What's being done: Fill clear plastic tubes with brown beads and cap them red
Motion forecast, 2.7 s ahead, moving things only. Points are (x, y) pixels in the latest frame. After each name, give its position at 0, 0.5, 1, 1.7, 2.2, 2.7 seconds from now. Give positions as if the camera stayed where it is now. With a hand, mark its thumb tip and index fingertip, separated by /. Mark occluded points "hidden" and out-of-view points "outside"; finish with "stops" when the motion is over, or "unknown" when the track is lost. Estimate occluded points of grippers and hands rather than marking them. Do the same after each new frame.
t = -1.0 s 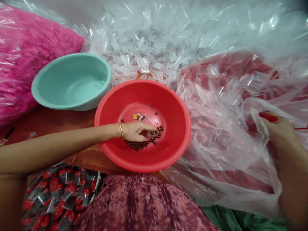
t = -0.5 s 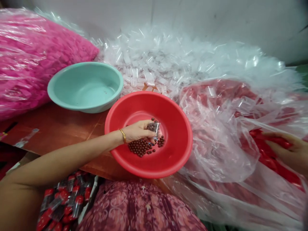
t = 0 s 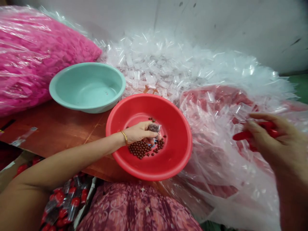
clear plastic tube with brown beads: (154, 128) (151, 129) (153, 128) (150, 123) (150, 126) (153, 131)
handful of red caps: (262, 131) (165, 131) (163, 131) (168, 126) (165, 122) (159, 127)
left hand: (160, 135)/(158, 133) (157, 136)/(156, 132) (160, 134)/(158, 131) (157, 128)/(155, 125) (157, 134)/(156, 128) (157, 139)/(154, 137)
right hand: (244, 122)/(245, 115) (164, 120)/(162, 122) (159, 118)/(154, 117) (158, 121)/(154, 118) (162, 123)/(156, 114) (160, 134)/(153, 123)

